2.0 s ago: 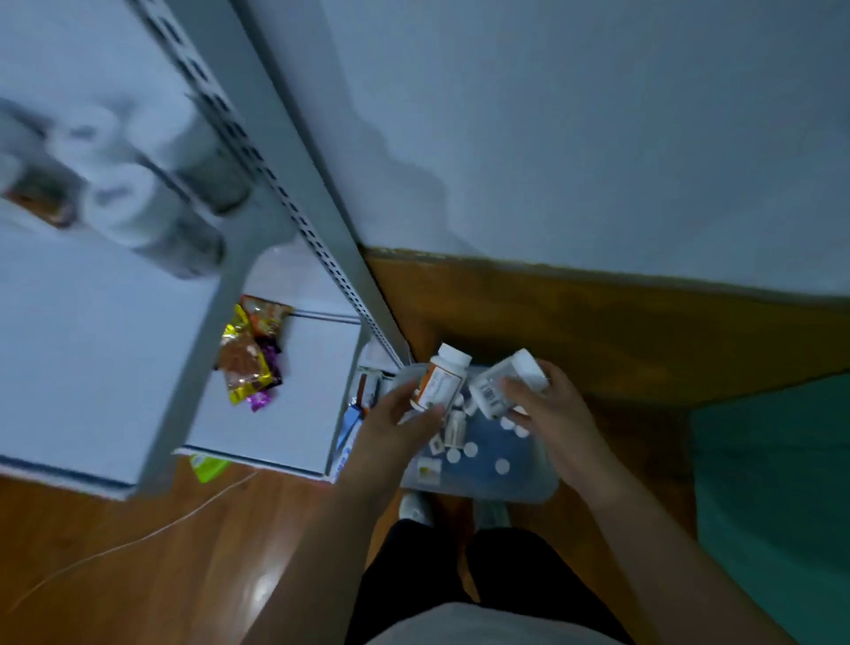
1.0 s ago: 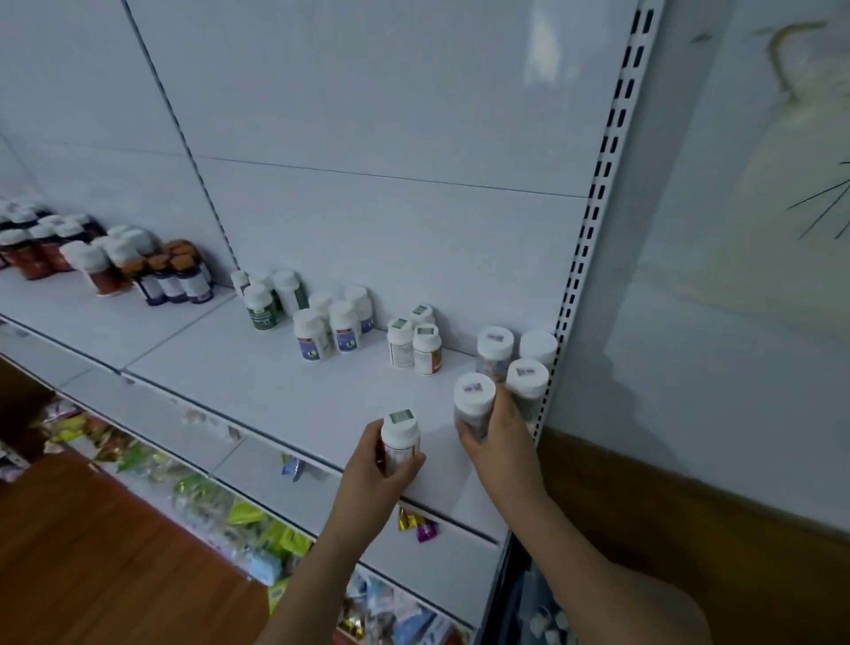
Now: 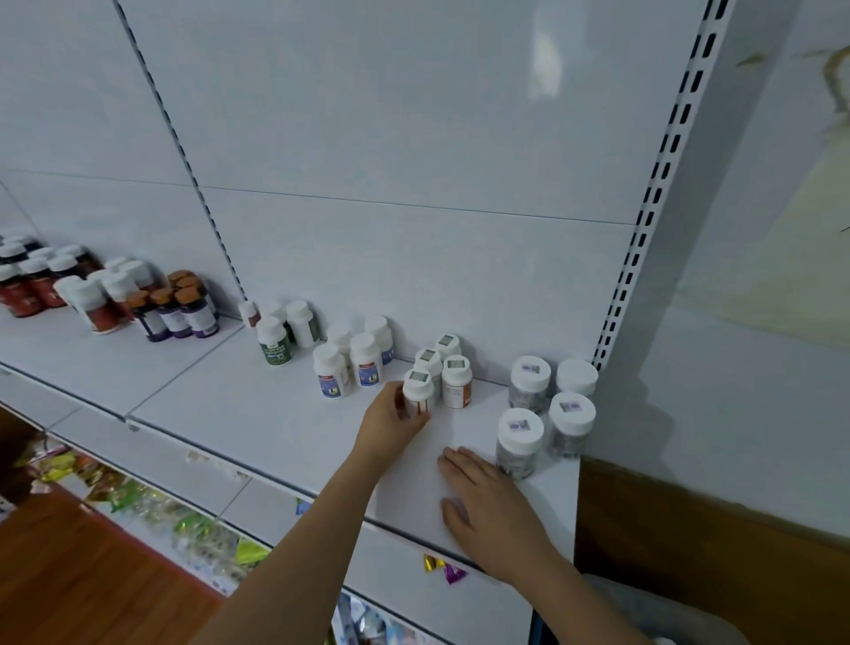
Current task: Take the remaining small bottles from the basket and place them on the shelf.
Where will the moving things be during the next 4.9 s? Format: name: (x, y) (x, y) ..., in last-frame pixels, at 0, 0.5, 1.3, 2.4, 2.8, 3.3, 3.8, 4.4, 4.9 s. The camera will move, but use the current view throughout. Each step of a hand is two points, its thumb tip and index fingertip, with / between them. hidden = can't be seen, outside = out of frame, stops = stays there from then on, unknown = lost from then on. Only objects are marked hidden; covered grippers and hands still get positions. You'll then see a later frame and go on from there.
white bottle with orange label: hidden hidden hidden outside (659, 640) (716, 499) (525, 460) (447, 421) (447, 420)
white bottle with blue label: outside outside outside outside (710, 630) (780, 494) (688, 445) (538, 431) (434, 397)
left hand: (428, 415)/(417, 396) (431, 476)/(420, 435) outside/(690, 638) outside (643, 638)/(654, 644) (728, 493)/(707, 501) (555, 451)/(530, 457) (465, 442)/(442, 426) (369, 473)/(353, 448)
right hand: (443, 493)/(437, 445) (494, 489)/(485, 464) outside outside/(657, 633) (698, 639)/(708, 616) (773, 484)/(753, 473) (690, 405)/(640, 411) (523, 400)/(516, 404) (435, 387)/(422, 367)

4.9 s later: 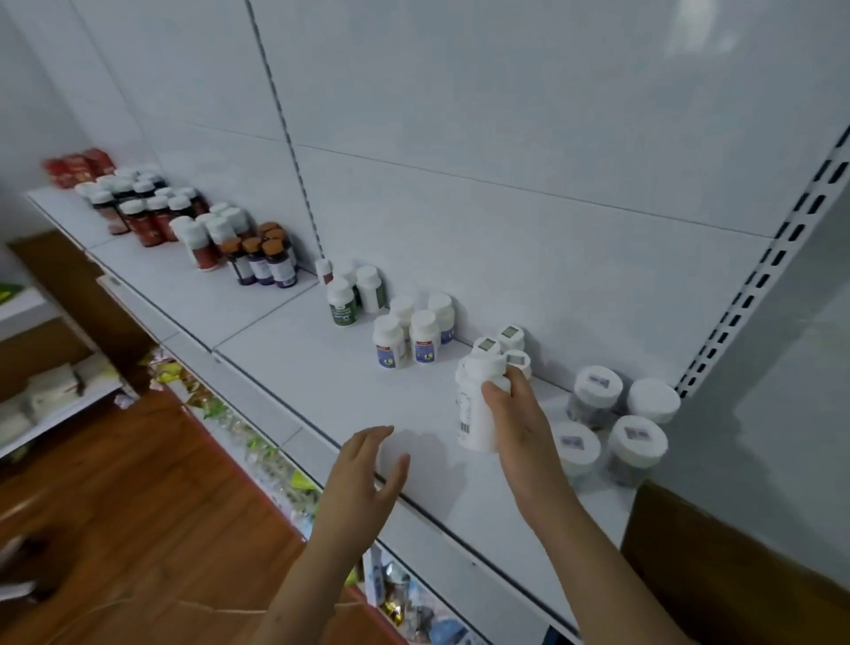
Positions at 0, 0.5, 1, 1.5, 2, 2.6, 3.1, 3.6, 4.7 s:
white bottle with blue label: (481, 400) (374, 349) (388, 362) stops
white bottle with green label: outside outside outside outside outside outside outside outside (817, 612)
left hand: (406, 454)/(396, 424) (326, 380)/(330, 364) (327, 368)/(334, 354) (346, 405)/(358, 401) outside outside outside outside/(626, 632) (808, 602)/(790, 576)
right hand: (483, 389)/(475, 364) (369, 341)/(381, 331) (371, 379)/(401, 359) (405, 410)/(428, 403) outside outside outside outside outside

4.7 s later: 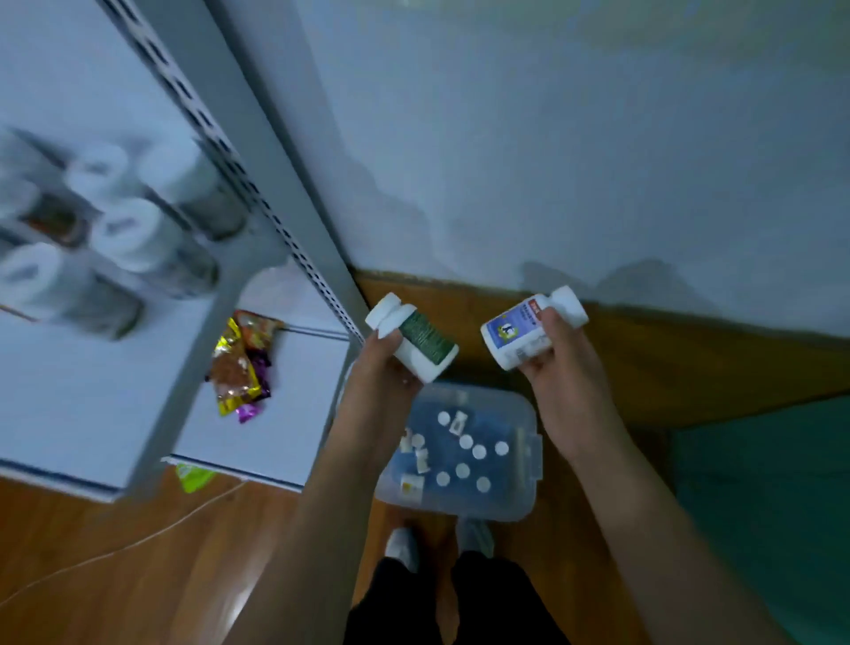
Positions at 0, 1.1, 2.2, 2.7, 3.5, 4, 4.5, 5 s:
white bottle with green label: (413, 338) outside outside outside outside stops
white bottle with blue label: (533, 327) outside outside stops
left hand: (402, 333)/(411, 313) outside outside outside outside outside outside outside/(425, 586)
right hand: (537, 313)/(530, 297) outside outside outside outside outside unknown

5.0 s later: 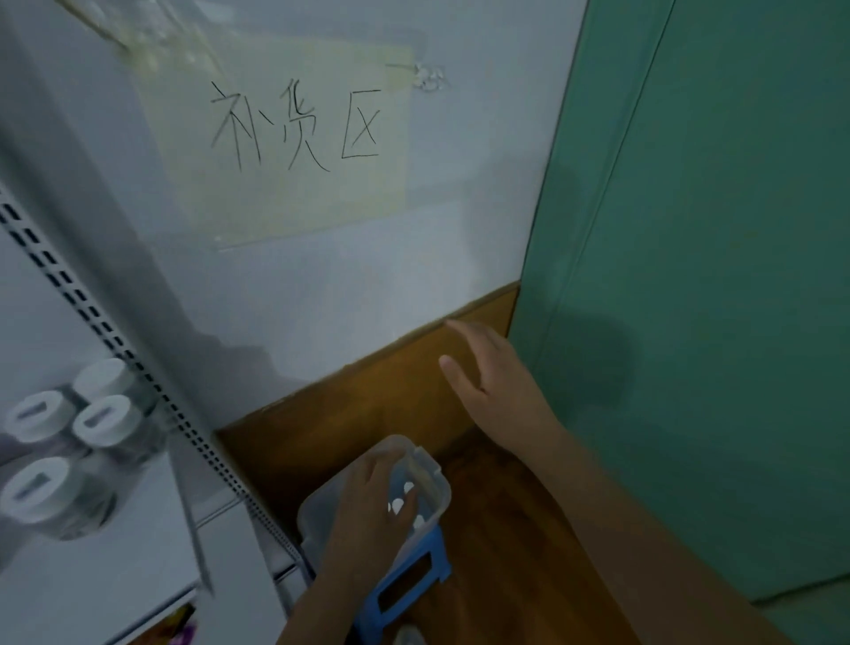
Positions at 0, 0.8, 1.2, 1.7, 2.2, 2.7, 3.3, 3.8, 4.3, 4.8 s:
small white bottle with yellow label: hidden (368, 564) (368, 564) (368, 554) (368, 543) (368, 533) (316, 494) outside hidden hidden
small white bottle with yellow label: hidden (393, 492) (393, 492) (388, 498) (384, 503) (384, 484) (343, 440) outside hidden hidden
left hand: (413, 480)/(406, 446) (352, 494)/(342, 503) (363, 556)/(352, 556) (393, 562)/(365, 572) (372, 540)/(374, 568) (353, 526)/(376, 533) (292, 495)/(327, 474) outside unknown
right hand: (444, 354)/(448, 320) (377, 399)/(378, 388) (396, 478)/(394, 472) (380, 508)/(377, 494) (387, 508)/(383, 505) (382, 478)/(379, 482) (340, 438)/(328, 444) outside unknown

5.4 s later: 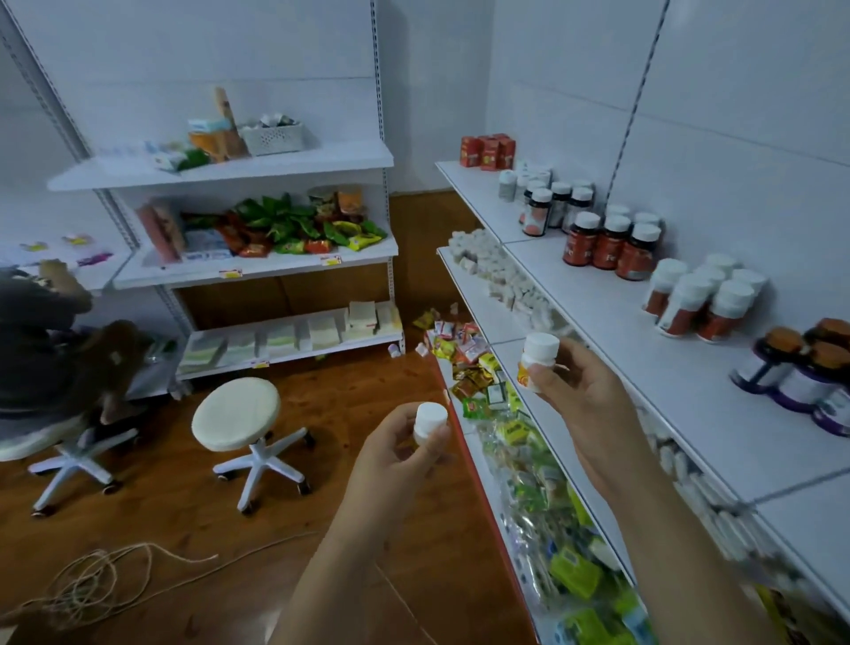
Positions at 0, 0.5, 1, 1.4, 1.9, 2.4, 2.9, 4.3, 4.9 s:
small white bottle with yellow label: (429, 424) (404, 287) (443, 188) (431, 166) (420, 134) (454, 135) (494, 143) (471, 120) hidden
small white bottle with yellow label: (537, 360) (481, 266) (492, 183) (468, 167) (455, 137) (488, 143) (518, 156) (470, 110) hidden
left hand: (449, 425)/(445, 408) (420, 302)/(421, 294) (451, 200)/(452, 197) (440, 178)/(441, 176) (429, 145)/(432, 144) (464, 152)/(466, 151) (500, 166)/(506, 160) (454, 151)/(464, 146) (390, 211)/(404, 212)
right hand: (530, 365)/(531, 336) (469, 264)/(477, 249) (486, 182)/(489, 169) (462, 166)/(466, 157) (452, 138)/(455, 134) (489, 148)/(490, 144) (518, 164)/(522, 161) (470, 116)/(483, 114) (389, 157)/(407, 164)

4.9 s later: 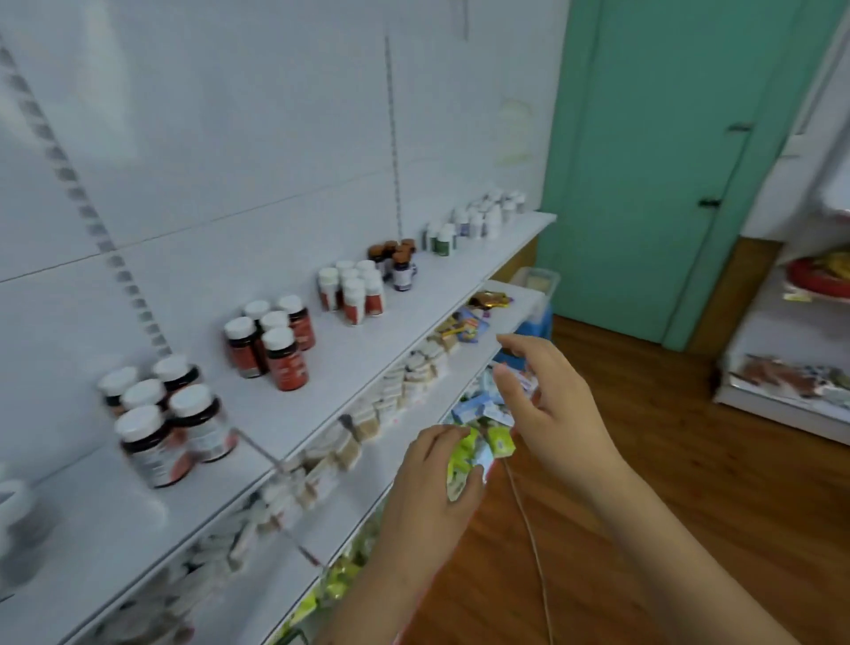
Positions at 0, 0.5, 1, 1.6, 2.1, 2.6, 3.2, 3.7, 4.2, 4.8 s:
left hand: (482, 464)/(476, 427) (601, 376)/(595, 354) (617, 272)/(612, 262) (661, 236)/(656, 229) (642, 225)/(636, 221) (602, 199)/(593, 205) (555, 203)/(549, 203) (534, 240)/(525, 244) (535, 293)/(528, 299) (526, 311)/(521, 313)
right hand: (499, 361)/(494, 333) (643, 302)/(641, 287) (649, 217)/(655, 212) (685, 193)/(686, 189) (667, 185)/(665, 182) (612, 171)/(611, 169) (556, 180)/(553, 181) (529, 217)/(523, 220) (531, 274)/(526, 276) (524, 303)/(514, 303)

